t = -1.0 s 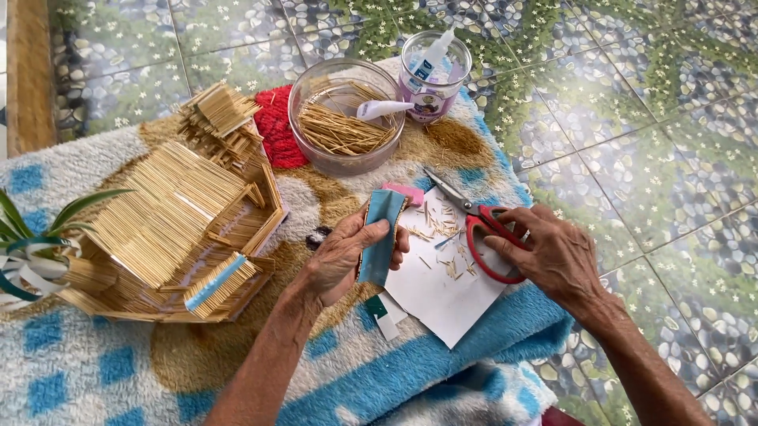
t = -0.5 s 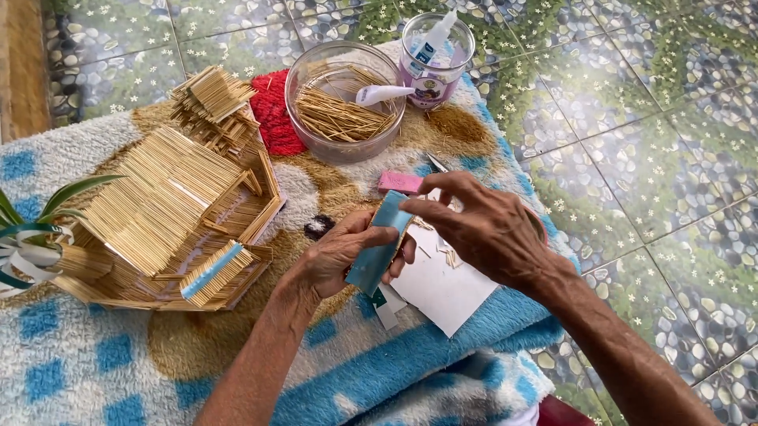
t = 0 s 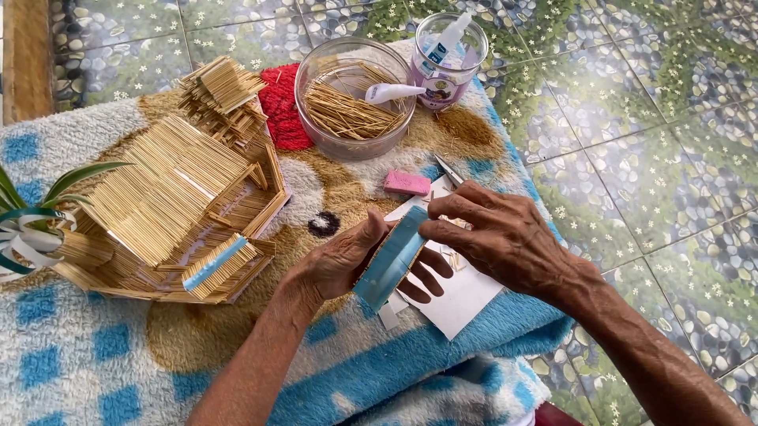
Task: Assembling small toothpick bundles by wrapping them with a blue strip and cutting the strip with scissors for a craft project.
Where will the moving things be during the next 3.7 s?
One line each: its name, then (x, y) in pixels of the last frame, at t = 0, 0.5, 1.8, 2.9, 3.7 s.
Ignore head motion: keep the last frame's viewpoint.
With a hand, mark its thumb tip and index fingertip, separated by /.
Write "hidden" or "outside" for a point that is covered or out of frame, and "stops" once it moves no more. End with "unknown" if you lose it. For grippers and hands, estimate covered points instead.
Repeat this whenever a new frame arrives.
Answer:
toothpick bundle with blue strip: (392, 260) (377, 269) (375, 177) (399, 188) (400, 193)
left hand: (380, 210)/(446, 242) (368, 208)/(455, 271) (378, 188)/(371, 175) (390, 210)/(378, 168) (386, 209)/(379, 175)
right hand: (440, 227)/(416, 233) (435, 247)/(427, 250) (438, 153)/(429, 146) (422, 201)/(423, 164) (422, 202)/(422, 172)

